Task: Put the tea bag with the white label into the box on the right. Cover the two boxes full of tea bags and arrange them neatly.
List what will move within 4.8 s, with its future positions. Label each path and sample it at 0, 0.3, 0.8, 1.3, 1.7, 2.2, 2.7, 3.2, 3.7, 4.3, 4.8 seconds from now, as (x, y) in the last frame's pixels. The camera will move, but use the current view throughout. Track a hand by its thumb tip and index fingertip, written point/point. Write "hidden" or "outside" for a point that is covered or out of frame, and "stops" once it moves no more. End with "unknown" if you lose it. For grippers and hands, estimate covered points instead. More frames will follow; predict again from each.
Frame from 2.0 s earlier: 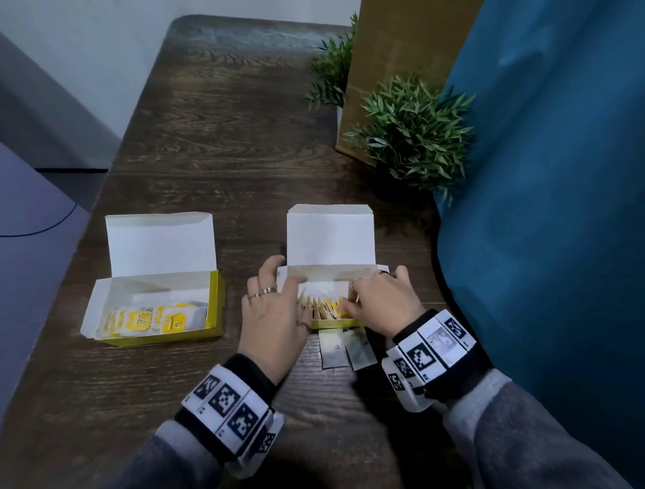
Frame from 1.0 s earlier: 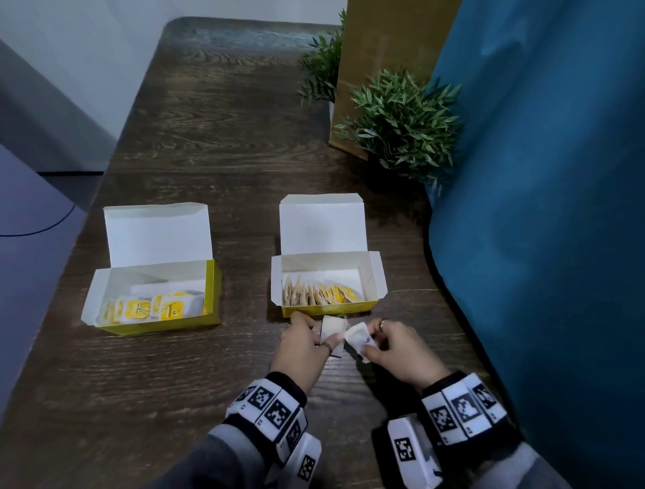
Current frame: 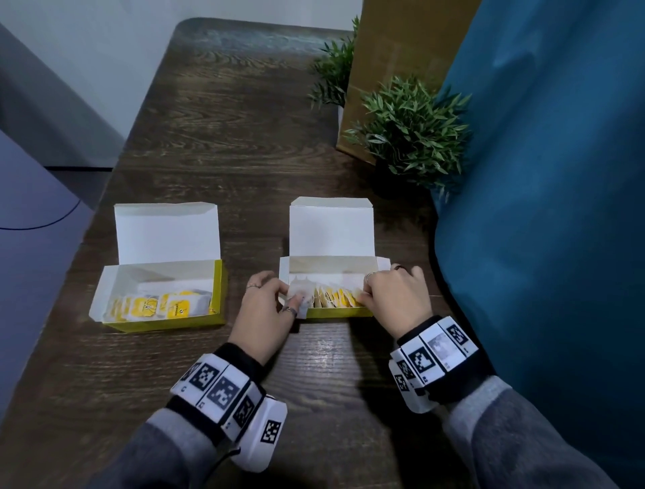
yellow Lipton box labeled Green Tea: (333, 286) (333, 286) (339, 287) (339, 287) (343, 288) (351, 284) (352, 286) (345, 288) (349, 286) (345, 282) (344, 281)
white tea bag: (300, 299) (303, 300) (304, 301) (307, 300) (310, 301) (331, 280) (387, 271) hidden hidden hidden hidden
left hand: (300, 294)/(292, 299) (301, 292)/(292, 299) (303, 297)/(297, 304) (307, 297)/(300, 305) (310, 297)/(303, 305) (341, 274)/(334, 283) (321, 276)/(318, 255) (305, 291)/(308, 262) (307, 289)/(295, 253) (314, 284)/(309, 242) (297, 287)/(321, 244)
right hand: (360, 285)/(369, 292) (368, 287)/(378, 306) (366, 286)/(358, 286) (362, 278)/(369, 270) (357, 278)/(364, 280) (370, 255)/(359, 252) (388, 258)/(394, 263) (383, 295)/(390, 291) (404, 266)/(415, 263) (378, 278)/(393, 235) (381, 276)/(376, 256)

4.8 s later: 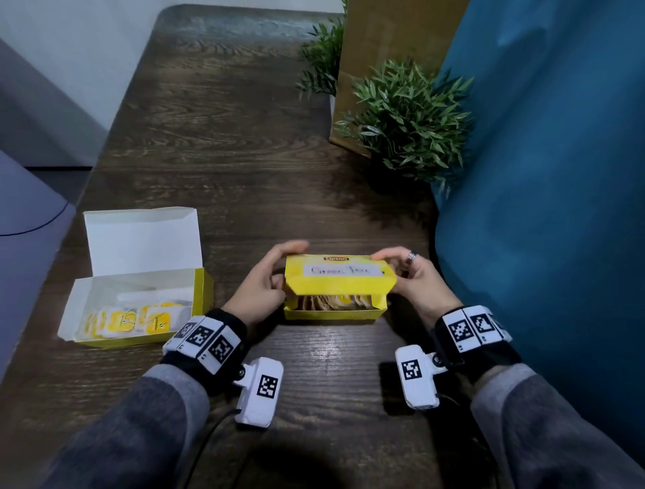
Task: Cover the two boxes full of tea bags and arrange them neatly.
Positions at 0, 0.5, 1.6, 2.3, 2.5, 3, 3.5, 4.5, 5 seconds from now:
yellow Lipton box labeled Green Tea: (337, 287) (333, 289) (329, 282) (331, 278) (343, 261) (354, 262) stops
yellow Lipton box labeled Black Tea: (141, 307) (141, 307) (141, 307) (141, 307) (141, 307) (141, 307) (137, 308) (107, 314) (111, 309)
left hand: (286, 295)/(310, 248) (282, 291)/(307, 273) (301, 317)/(311, 296) (303, 312)/(322, 283) (275, 308)/(290, 280) (45, 277)/(47, 251) (90, 310)/(83, 297) (76, 348)/(89, 307) (94, 336)/(96, 311)
right hand: (377, 281)/(371, 260) (372, 297)/(365, 280) (362, 302)/(361, 285) (347, 308)/(336, 269) (352, 295)/(352, 241) (203, 286)/(199, 274) (196, 301)/(203, 264) (168, 329)/(166, 299) (166, 332)/(172, 304)

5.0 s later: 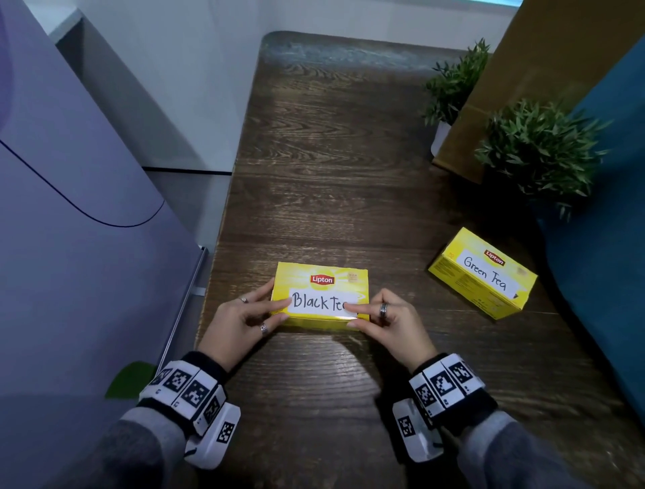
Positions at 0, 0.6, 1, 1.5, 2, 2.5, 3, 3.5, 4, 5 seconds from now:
yellow Lipton box labeled Green Tea: (483, 273) (483, 273) (483, 273) (483, 273) (483, 273) (479, 272) (415, 281) (309, 294) (285, 301) (274, 324)
yellow Lipton box labeled Black Tea: (321, 297) (308, 300) (268, 347) (233, 441) (261, 479) stops
left hand: (284, 320)/(292, 298) (276, 288)/(275, 254) (246, 355)/(247, 338) (232, 398)/(232, 342) (268, 347)/(258, 309) (475, 296)/(445, 279) (409, 264)/(414, 281) (284, 278)/(260, 262) (239, 310)/(226, 268) (241, 356)/(252, 311)
right hand: (350, 321)/(348, 298) (346, 302)/(340, 299) (289, 319)/(298, 282) (251, 402)/(255, 346) (343, 350)/(340, 319) (503, 290)/(523, 259) (431, 304)/(436, 287) (345, 299)/(331, 272) (321, 280)/(335, 257) (282, 357)/(294, 297)

